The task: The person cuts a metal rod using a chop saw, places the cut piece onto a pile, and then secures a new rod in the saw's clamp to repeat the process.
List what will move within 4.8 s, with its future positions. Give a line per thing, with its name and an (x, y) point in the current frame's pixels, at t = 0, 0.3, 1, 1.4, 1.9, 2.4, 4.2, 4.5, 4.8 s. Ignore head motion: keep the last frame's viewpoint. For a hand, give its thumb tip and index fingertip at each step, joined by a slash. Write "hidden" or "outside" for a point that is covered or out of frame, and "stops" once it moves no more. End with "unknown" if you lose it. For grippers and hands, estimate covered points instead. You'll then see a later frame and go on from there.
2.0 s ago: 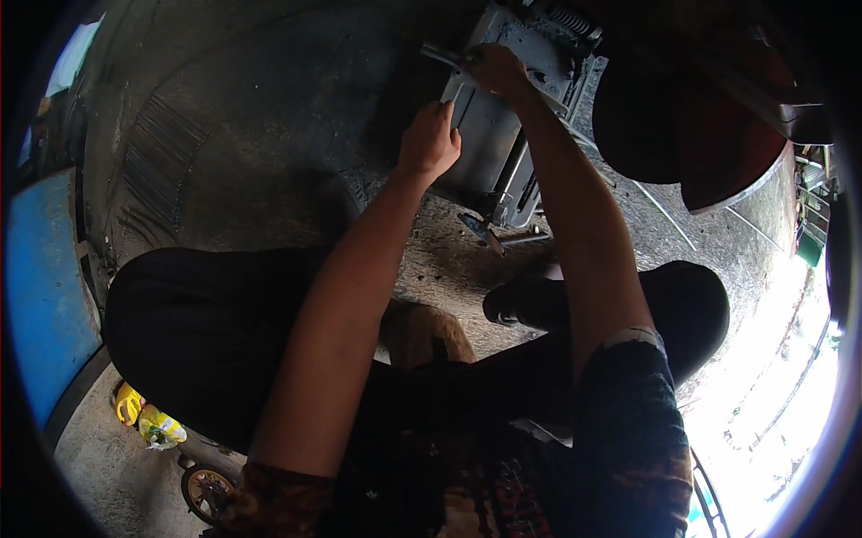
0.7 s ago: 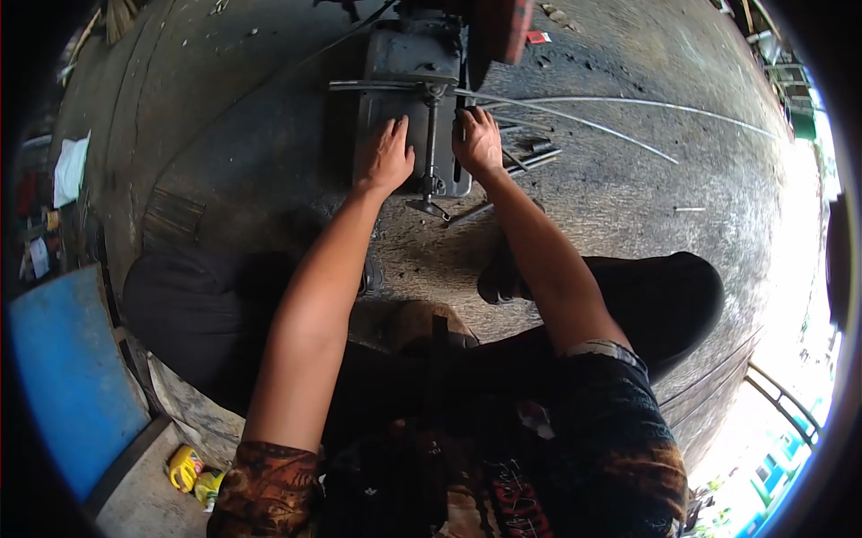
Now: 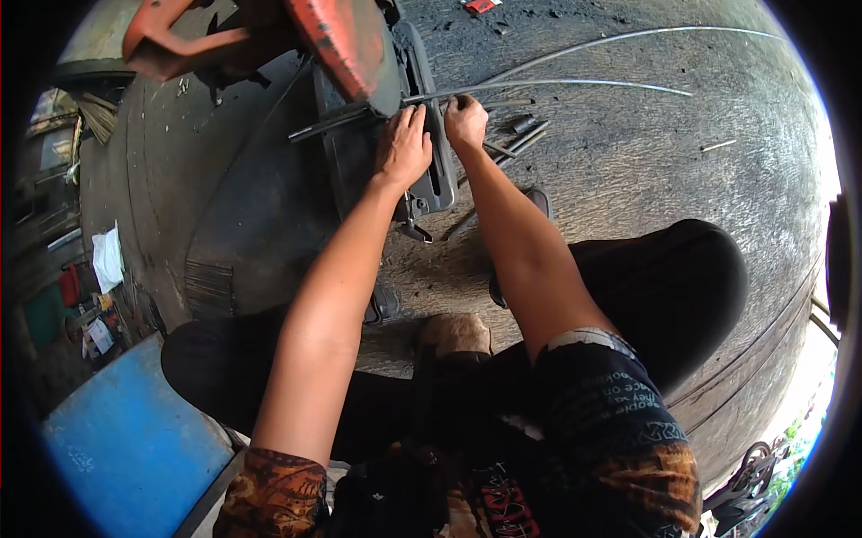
right hand: (452, 97)/(455, 101) (453, 85)/(450, 93) (444, 90)/(446, 96) (425, 97)/(441, 96) (421, 99)/(444, 101) (421, 95)/(448, 98) (416, 97)/(432, 99) stops

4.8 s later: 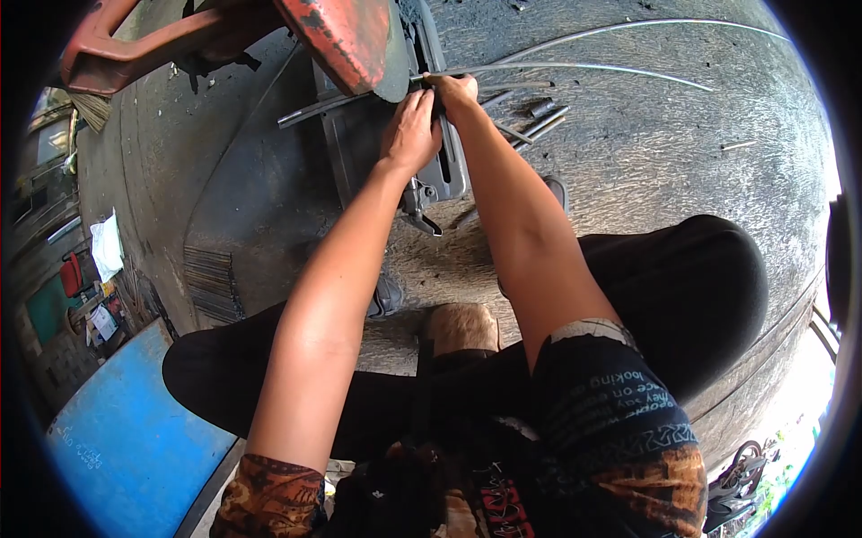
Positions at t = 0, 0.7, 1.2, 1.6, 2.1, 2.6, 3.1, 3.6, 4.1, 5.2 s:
left hand: (437, 119)/(430, 88) (435, 123)/(429, 91) (435, 122)/(429, 91) (435, 121)/(429, 90) (435, 122)/(428, 91) (436, 123)/(429, 91) (420, 137)/(409, 103) (384, 189)/(367, 158) (372, 203)/(351, 174) (351, 203)/(329, 177)
right hand: (423, 74)/(441, 80) (449, 66)/(451, 72) (444, 67)/(450, 71) (435, 69)/(444, 73) (423, 73)/(442, 76) (422, 73)/(442, 77) (432, 84)/(448, 81) (444, 137)/(453, 137) (422, 155)/(434, 152) (378, 184)/(375, 152)

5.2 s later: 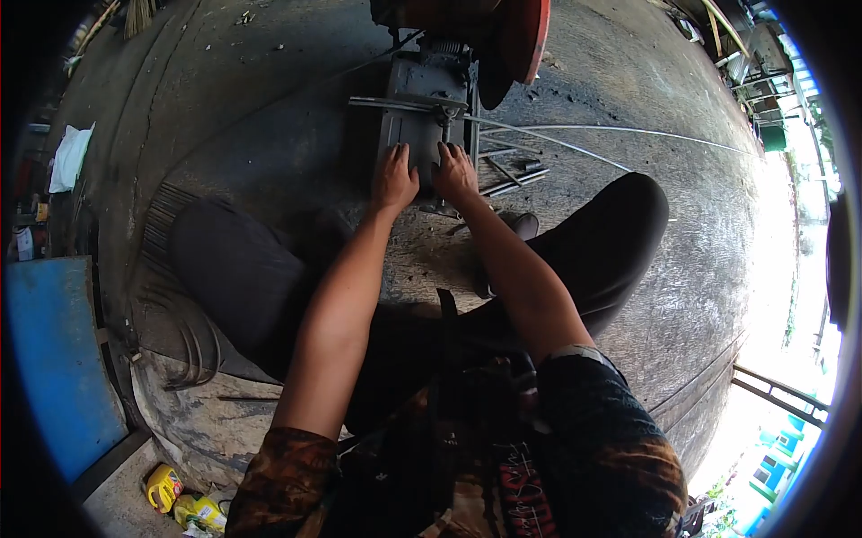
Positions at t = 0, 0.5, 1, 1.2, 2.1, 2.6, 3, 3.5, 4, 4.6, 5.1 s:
red chop saw: (478, 47) (478, 47) (478, 47) (478, 47) (478, 47) (478, 47) (478, 47) (478, 47) (478, 47) (491, 17) (482, 54)
left hand: (413, 167)/(405, 143) (407, 166)/(401, 145) (373, 133)/(370, 119) (363, 128)/(358, 115) (366, 143)/(355, 131) unknown
right hand: (434, 165)/(442, 142) (428, 169)/(436, 147) (391, 115)/(390, 105) (379, 102)/(380, 94) (380, 100)/(384, 97) (381, 102)/(385, 97) (379, 103)/(386, 98) (393, 119)/(394, 97) (425, 142)/(429, 115) (536, 17)/outside (512, 75)/(551, 47)

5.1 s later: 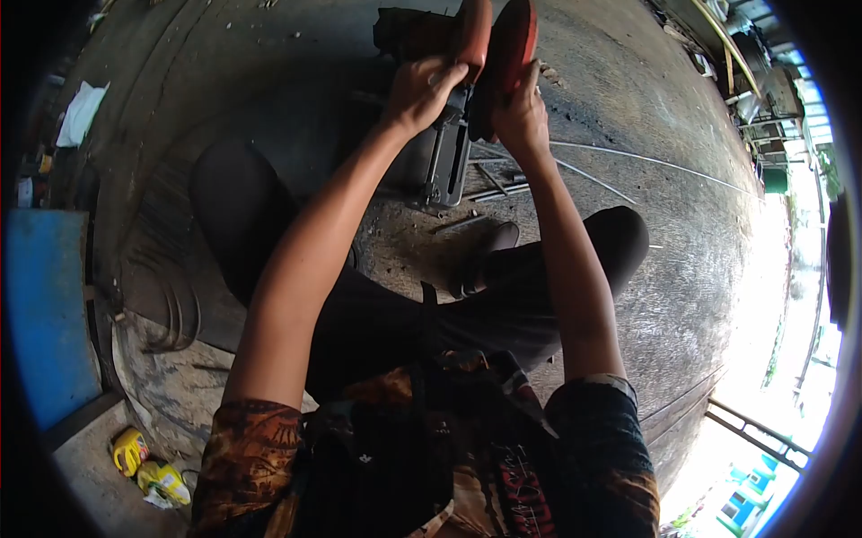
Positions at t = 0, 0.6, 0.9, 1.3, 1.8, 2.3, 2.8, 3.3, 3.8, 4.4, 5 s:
red chop saw: (478, 65) (470, 92) (470, 96) (466, 100) (467, 101) (467, 101) (476, 70) (485, 40) (488, 31) (480, 46) (480, 46)
left hand: (465, 67)/(461, 71) (438, 133)/(442, 117) (437, 142)/(442, 122) (434, 149)/(440, 132) (436, 151)/(442, 136) (444, 149)/(444, 138) (464, 92)/(456, 87) (485, 5)/(459, 10) outside (392, 114)/(382, 88) (374, 144)/(363, 128)
right hand: (499, 86)/(540, 63) (475, 131)/(513, 110) (474, 137)/(511, 115) (472, 141)/(508, 121) (473, 144)/(509, 122) (473, 143)/(510, 122) (497, 96)/(532, 80) (516, 37)/(542, 31) (522, 28)/(549, 17) (423, 122)/(421, 101) (385, 105)/(384, 94)

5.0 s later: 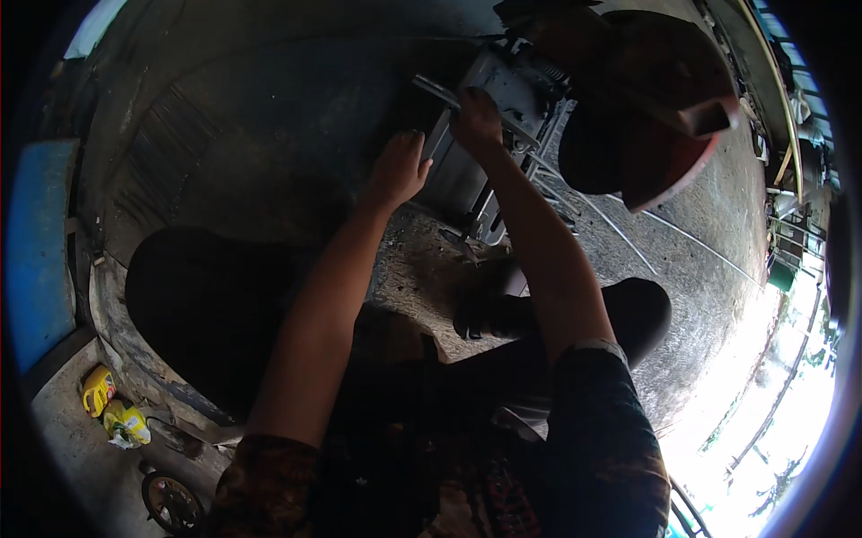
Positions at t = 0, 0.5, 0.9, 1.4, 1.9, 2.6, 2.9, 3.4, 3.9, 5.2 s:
short metal rod: (471, 109) (470, 104) (466, 104) (463, 103) (463, 101) (378, 170) (377, 203) (401, 192) stops
left hand: (429, 161)/(421, 136) (426, 170)/(416, 145) (426, 171)/(415, 147) (427, 172)/(416, 151) (427, 176)/(414, 153) (345, 174)/(338, 151) (375, 172)/(370, 139) (436, 193)/(440, 156) (425, 205)/(425, 177) (427, 215)/(427, 204)
right hand: (455, 110)/(458, 96) (451, 105)/(457, 93) (448, 106)/(455, 97) (446, 105)/(453, 95) (445, 98)/(449, 87) (383, 131)/(389, 122) (422, 172)/(427, 161) (445, 258)/(453, 245) (467, 238)/(473, 237) (454, 241)/(467, 247)

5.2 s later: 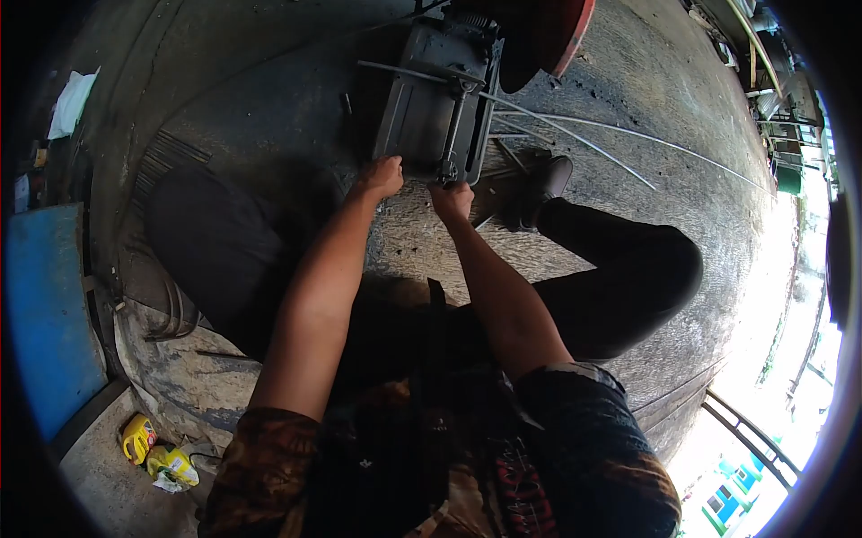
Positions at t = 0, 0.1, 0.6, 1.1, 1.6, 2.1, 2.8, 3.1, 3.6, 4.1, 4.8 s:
red chop saw: (512, 30) (512, 30) (512, 30) (512, 30) (512, 30) (512, 30) (512, 30) (512, 30) (512, 30) (533, 2) (505, 38)
saw clamp screw handle: (446, 191) (447, 191) (447, 189) (437, 184) (427, 191) (440, 184) stops
left hand: (399, 166)/(398, 159) (400, 167)/(399, 162) (401, 177)/(397, 176) (425, 188)/(433, 195) (420, 177)/(431, 176) (431, 169)/(442, 169) (421, 169)/(430, 170) (407, 177)/(400, 148) (417, 62)/(412, 27) outside outside
right hand: (429, 183)/(445, 189) (431, 180)/(447, 187) (435, 179)/(451, 186) (441, 152)/(472, 157) (440, 152)/(468, 163) (460, 155)/(478, 155) (455, 160)/(479, 158) (446, 162)/(463, 147) (555, 90)/(562, 93) (564, 3)/outside outside

